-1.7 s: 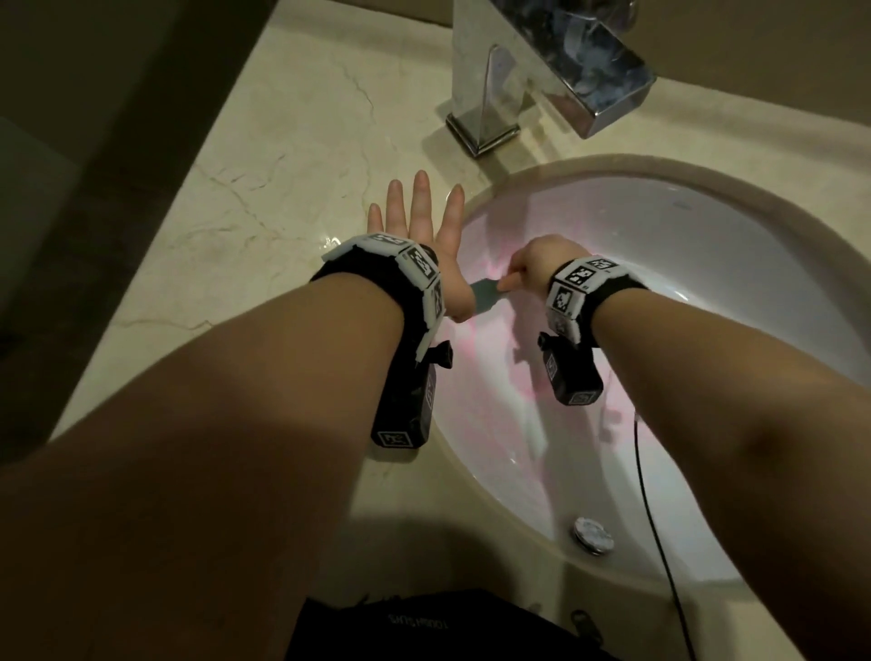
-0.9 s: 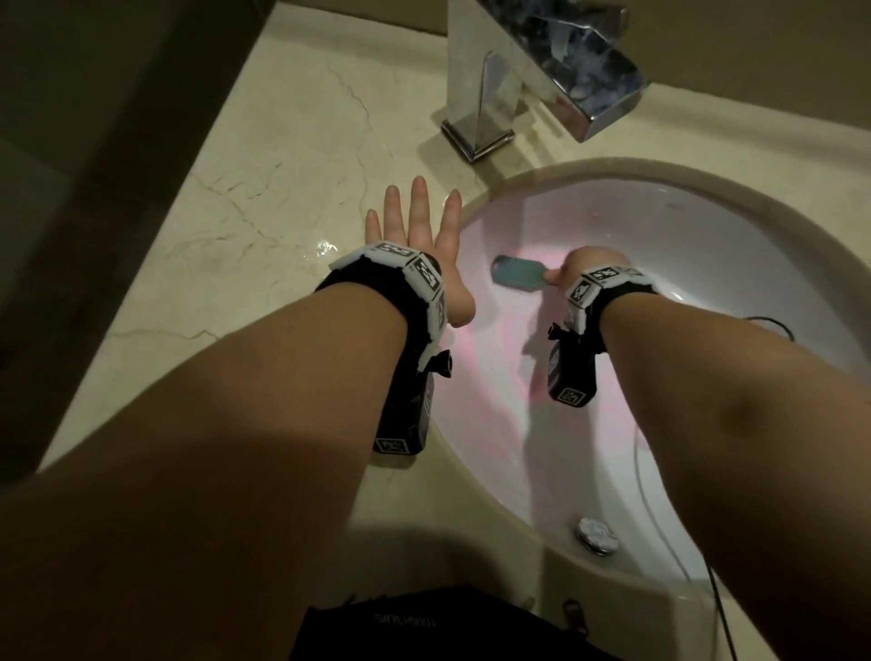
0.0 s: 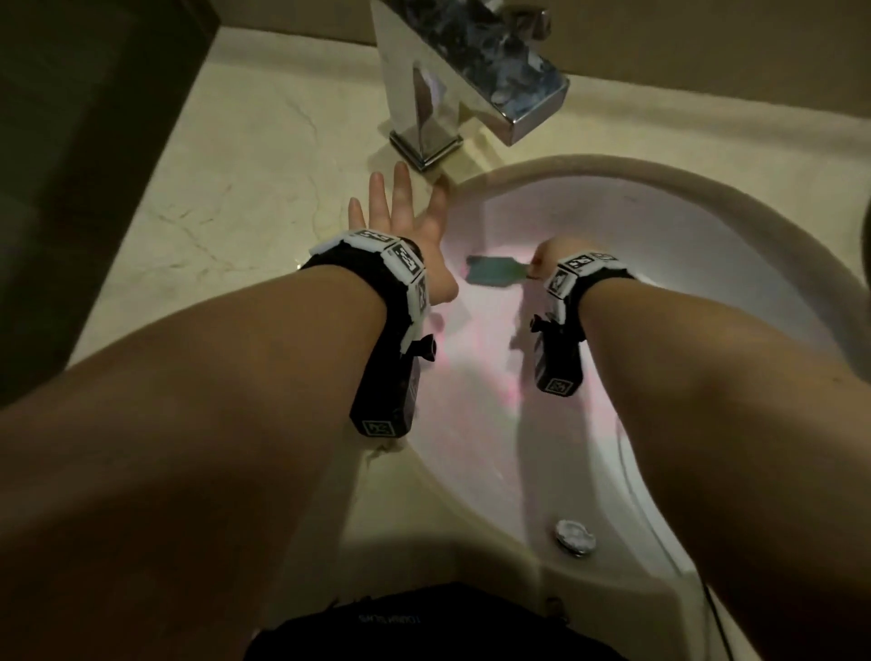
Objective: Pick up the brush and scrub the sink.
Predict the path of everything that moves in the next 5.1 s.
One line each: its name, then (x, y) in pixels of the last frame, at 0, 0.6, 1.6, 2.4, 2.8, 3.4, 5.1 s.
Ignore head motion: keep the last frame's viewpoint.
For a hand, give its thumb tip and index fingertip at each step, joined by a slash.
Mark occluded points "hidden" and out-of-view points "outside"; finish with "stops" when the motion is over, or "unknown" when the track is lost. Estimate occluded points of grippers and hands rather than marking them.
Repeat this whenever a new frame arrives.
green scrub brush: (506, 271) (481, 256) (528, 208) (493, 235) (554, 229) (558, 257) hidden
right hand: (536, 276)/(539, 273) (517, 236)/(510, 238) (553, 211)/(555, 212) (520, 232)/(521, 237) (578, 234)/(578, 242) (577, 289)/(591, 288) unknown

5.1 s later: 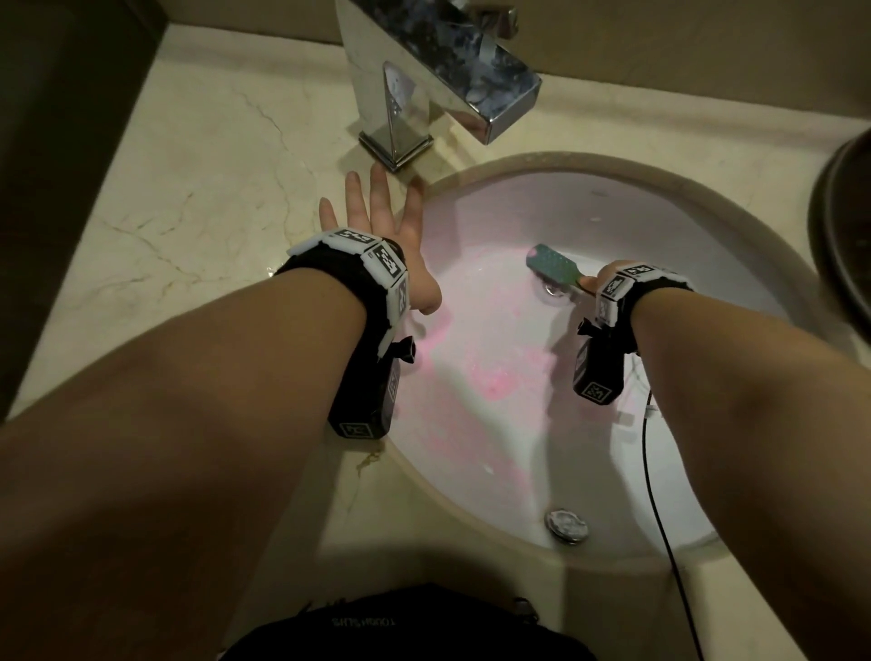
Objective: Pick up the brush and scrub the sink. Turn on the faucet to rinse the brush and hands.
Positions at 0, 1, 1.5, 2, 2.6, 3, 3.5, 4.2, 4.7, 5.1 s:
green scrub brush: hidden (494, 305) (462, 382) (470, 330) (582, 301) (588, 474) (564, 601) (420, 432) (348, 119) (357, 12)
left hand: (429, 288)/(408, 189) (406, 311)/(372, 200) (403, 378)/(344, 274) (409, 372)/(344, 274) (522, 394)/(519, 362) (575, 549)/(584, 533) (517, 657)/outside (359, 506)/(362, 503) (387, 271)/(391, 299) (377, 112)/(398, 180)

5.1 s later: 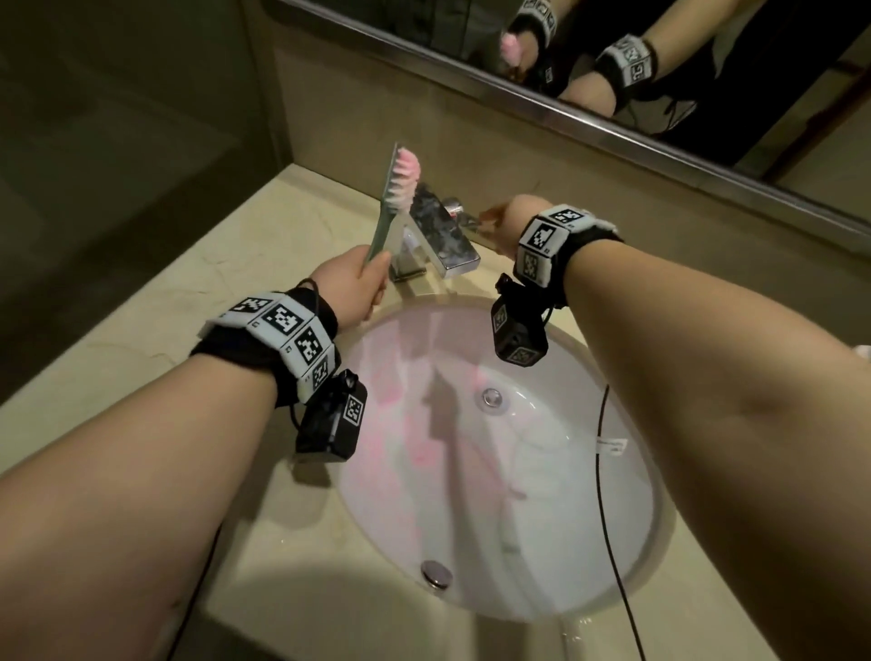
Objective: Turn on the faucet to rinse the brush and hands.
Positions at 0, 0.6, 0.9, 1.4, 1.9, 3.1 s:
green scrub brush: (392, 204) (437, 184) (441, 189) (433, 183) (400, 154) (348, 319)
left hand: (387, 246)/(387, 280) (416, 227)/(417, 193) (412, 227)/(418, 195) (407, 219)/(417, 195) (390, 207)/(405, 194) (352, 346)/(356, 383)
right hand: (479, 225)/(484, 218) (472, 232)/(463, 220) (484, 217)/(472, 214) (491, 218)/(473, 214) (486, 217)/(473, 213) (524, 363)/(514, 375)

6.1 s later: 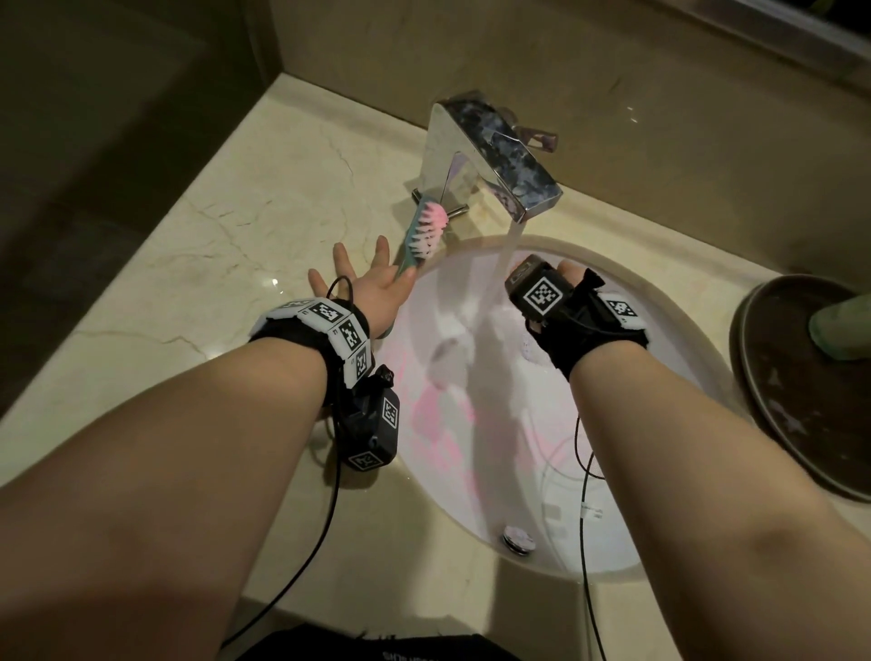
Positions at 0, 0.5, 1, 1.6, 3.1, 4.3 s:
green scrub brush: (418, 243) (420, 243) (422, 242) (420, 241) (398, 267) (396, 259)
left hand: (413, 271)/(408, 244) (414, 271)/(404, 244) (416, 270)/(407, 245) (413, 269)/(401, 245) (391, 296)/(378, 265) (390, 292)/(379, 266)

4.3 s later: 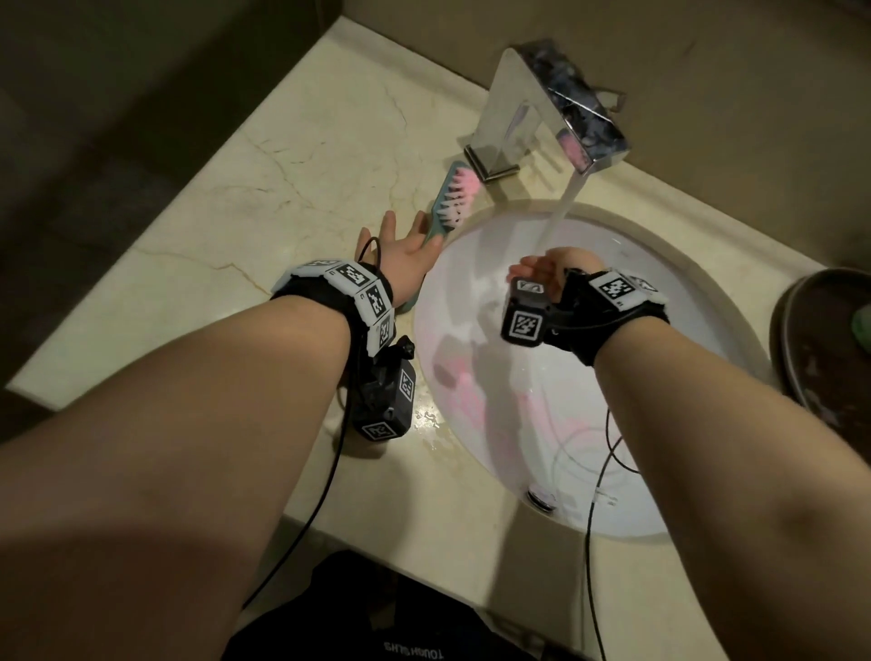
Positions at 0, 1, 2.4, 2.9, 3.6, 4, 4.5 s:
green scrub brush: (449, 207) (423, 270) (433, 259) (435, 258) (427, 290) (444, 252) (462, 223)
left hand: (442, 239)/(429, 215) (428, 300)/(405, 274) (434, 292)/(408, 267) (429, 295)/(412, 261) (432, 328)/(405, 297) (440, 285)/(416, 254) (463, 251)/(434, 226)
right hand: (544, 255)/(519, 247) (563, 281)/(563, 291) (564, 236)/(565, 247) (561, 223)/(552, 218) (552, 366)/(544, 390) (579, 266)/(553, 254) (572, 218)/(562, 218)

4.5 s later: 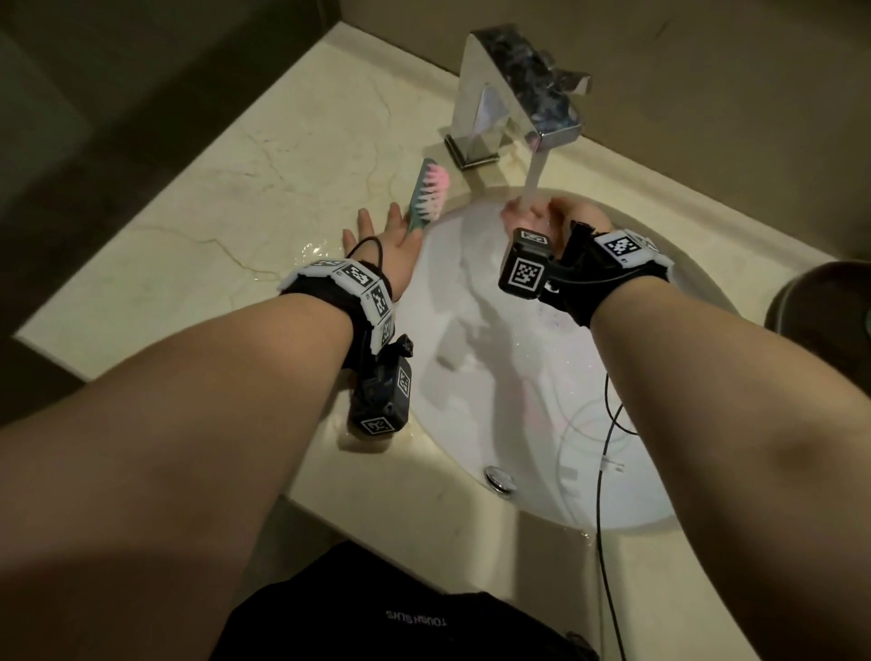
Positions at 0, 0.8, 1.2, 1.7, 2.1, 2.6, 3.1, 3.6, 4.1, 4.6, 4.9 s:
green scrub brush: (425, 202) (452, 230) (441, 163) (453, 161) (484, 191) (436, 173) (417, 151) (447, 169) (476, 175) (421, 136) (433, 141)
left hand: (422, 227)/(402, 206) (418, 287)/(434, 237) (431, 201)/(423, 177) (443, 194)/(427, 174) (473, 229)/(450, 201) (428, 210)/(406, 184) (411, 181)/(389, 163) (438, 205)/(418, 182) (465, 213)/(445, 186) (414, 164)/(395, 148) (424, 172)/(403, 152)
right hand: (544, 201)/(529, 200) (570, 294)/(556, 321) (557, 207)/(543, 213) (550, 196)/(522, 204) unknown

